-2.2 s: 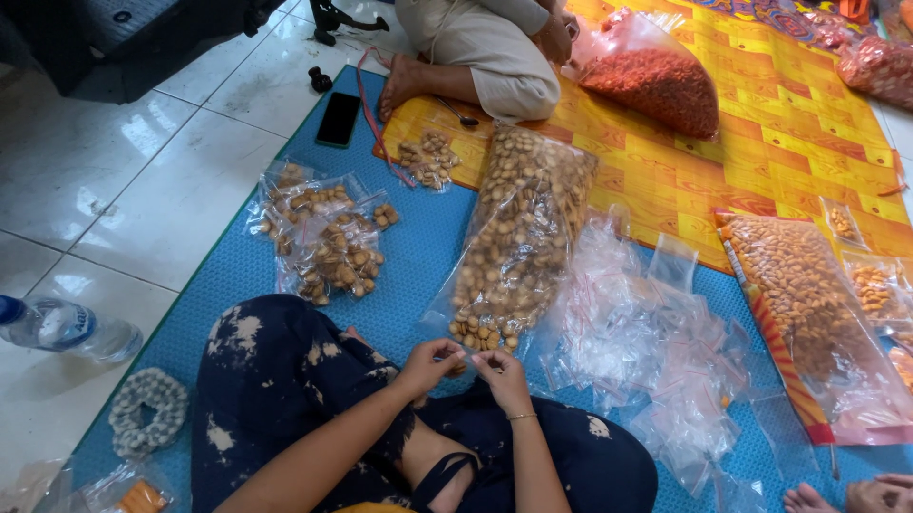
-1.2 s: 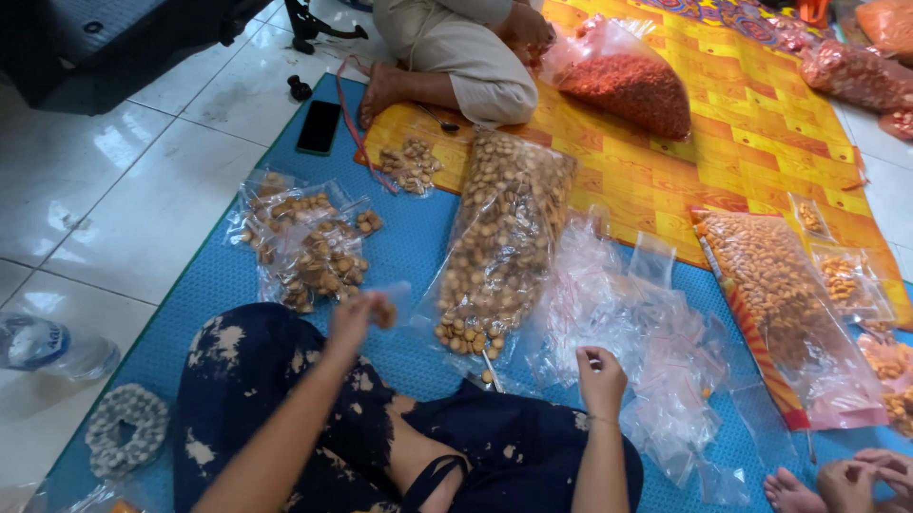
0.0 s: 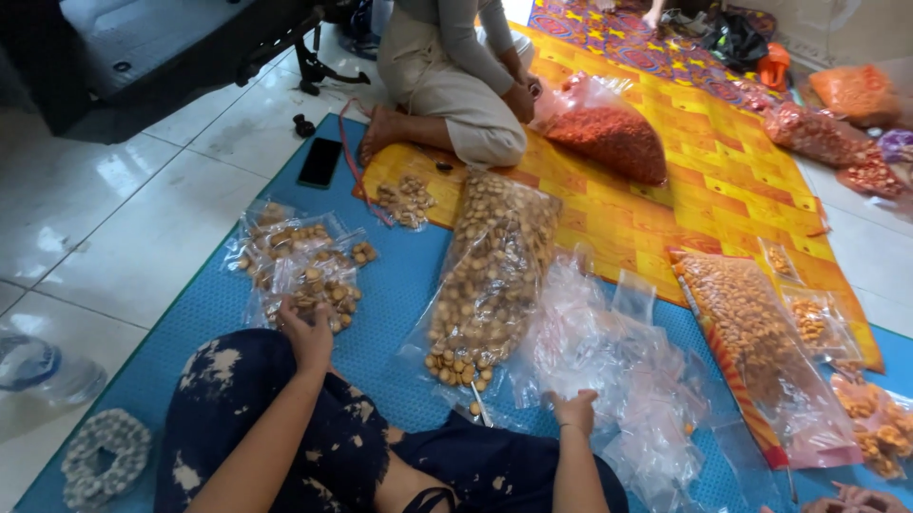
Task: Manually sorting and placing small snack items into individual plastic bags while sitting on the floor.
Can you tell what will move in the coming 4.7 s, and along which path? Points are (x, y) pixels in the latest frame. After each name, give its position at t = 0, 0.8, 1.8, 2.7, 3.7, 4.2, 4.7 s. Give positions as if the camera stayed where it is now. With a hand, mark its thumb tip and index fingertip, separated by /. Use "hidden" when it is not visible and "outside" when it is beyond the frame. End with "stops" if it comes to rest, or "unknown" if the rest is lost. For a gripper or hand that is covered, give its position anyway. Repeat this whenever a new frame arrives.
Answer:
small clear bag filled with round biscuits: (312, 309) (317, 310) (318, 332) stops
small clear zip bag: hidden (562, 386) (454, 408) (434, 402) (436, 405) stops
left hand: (323, 306)/(288, 295) (327, 308)/(300, 295) (442, 407)/(443, 392) (426, 380)/(429, 391) (437, 397)/(434, 401) (438, 405)/(426, 411) (434, 407)/(427, 405)
right hand: (547, 391)/(583, 393) (544, 393)/(561, 384) (464, 407)/(479, 382) (411, 420)/(449, 377) (430, 409)/(443, 400) (455, 407)/(456, 403) (447, 412)/(445, 402)

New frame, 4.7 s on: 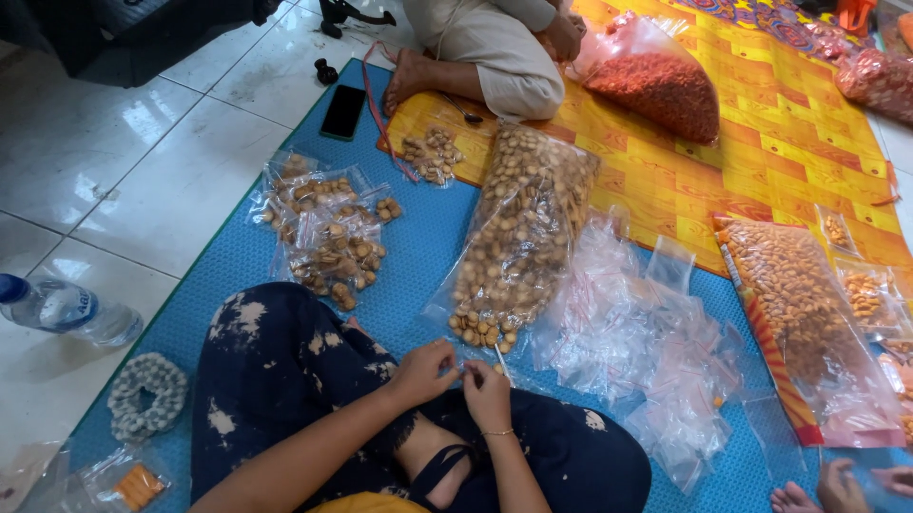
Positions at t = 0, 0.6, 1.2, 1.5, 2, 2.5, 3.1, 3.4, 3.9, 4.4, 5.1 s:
small clear zip bag: (459, 370) (468, 372) (462, 364) (462, 364) (461, 365) (461, 362) (459, 362) (459, 363) (459, 361) (458, 360) (453, 350)
metal spoon: (501, 359) (501, 359) (501, 357) (498, 356) (503, 350) (522, 357) (524, 359) (493, 357) (532, 349) (516, 358) (509, 353)
left hand: (455, 369)/(448, 366) (471, 403)/(481, 355) (469, 388)/(468, 346) (473, 390)/(468, 346) (474, 390)/(468, 345) (470, 387)/(467, 341) (468, 385)/(466, 342) (468, 385)/(466, 344) (468, 384)/(464, 343) (470, 383)/(462, 342) (467, 366)/(455, 329)
right hand: (467, 374)/(466, 364) (468, 376)/(474, 379) (507, 367)/(515, 358) (502, 372)/(514, 368) (504, 361)/(508, 362) (533, 365)/(533, 357) (540, 371)/(539, 370) (512, 374)/(513, 371) (535, 379)/(538, 367) (528, 376)/(522, 368) (521, 367)/(515, 362)

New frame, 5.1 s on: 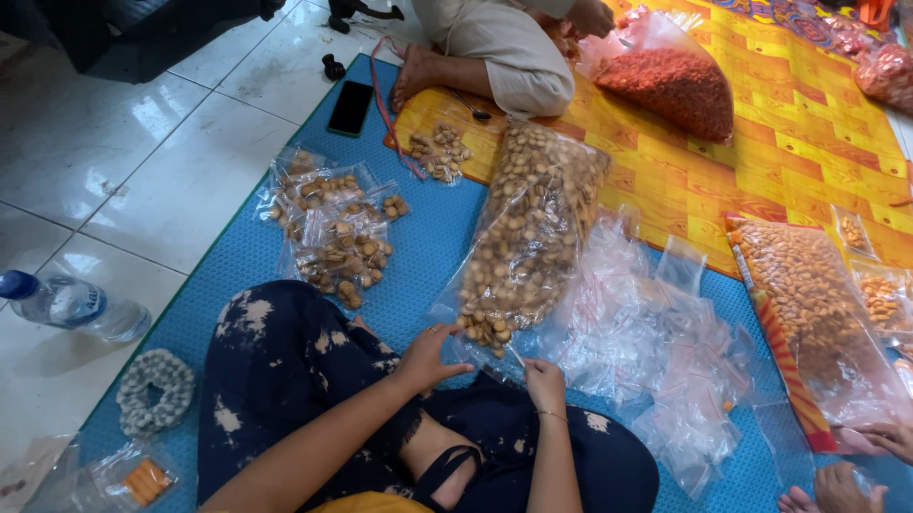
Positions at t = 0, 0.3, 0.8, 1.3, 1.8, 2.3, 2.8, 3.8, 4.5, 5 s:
metal spoon: (515, 355) (510, 361) (493, 363) (477, 348) (527, 355) (532, 357) (500, 364) (483, 359) (531, 366) (512, 353)
right hand: (527, 368)/(521, 363) (529, 373)/(524, 375) (518, 370)/(518, 372) (504, 357)/(499, 356) (549, 374)/(546, 367) (534, 362)/(530, 365) (536, 358)/(518, 375) (496, 368)/(496, 375) (549, 364)/(542, 365) (534, 352)/(526, 353)

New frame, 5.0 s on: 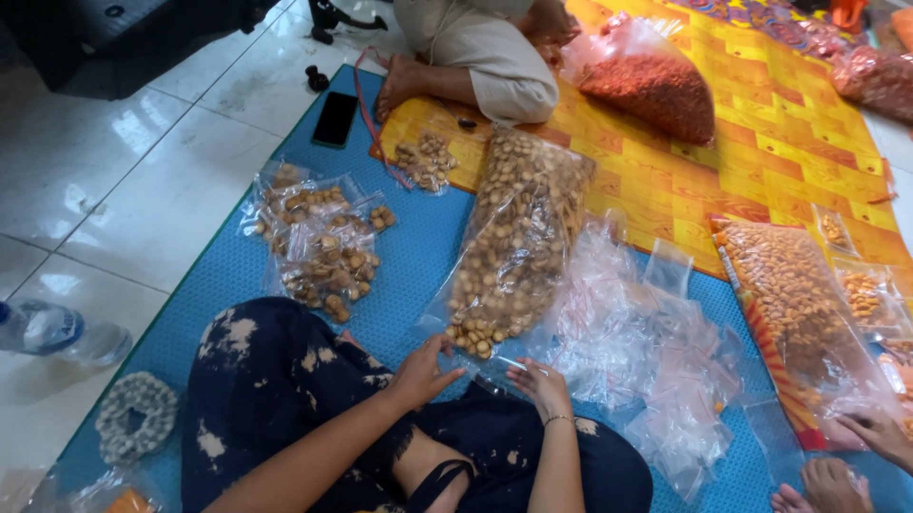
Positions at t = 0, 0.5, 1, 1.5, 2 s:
metal spoon: (505, 361) (503, 358) (484, 373) (471, 369) (506, 361)
right hand: (527, 359)/(518, 360) (537, 362)/(524, 361) (522, 371)/(509, 372) (489, 368)/(483, 366) (535, 367)/(524, 364)

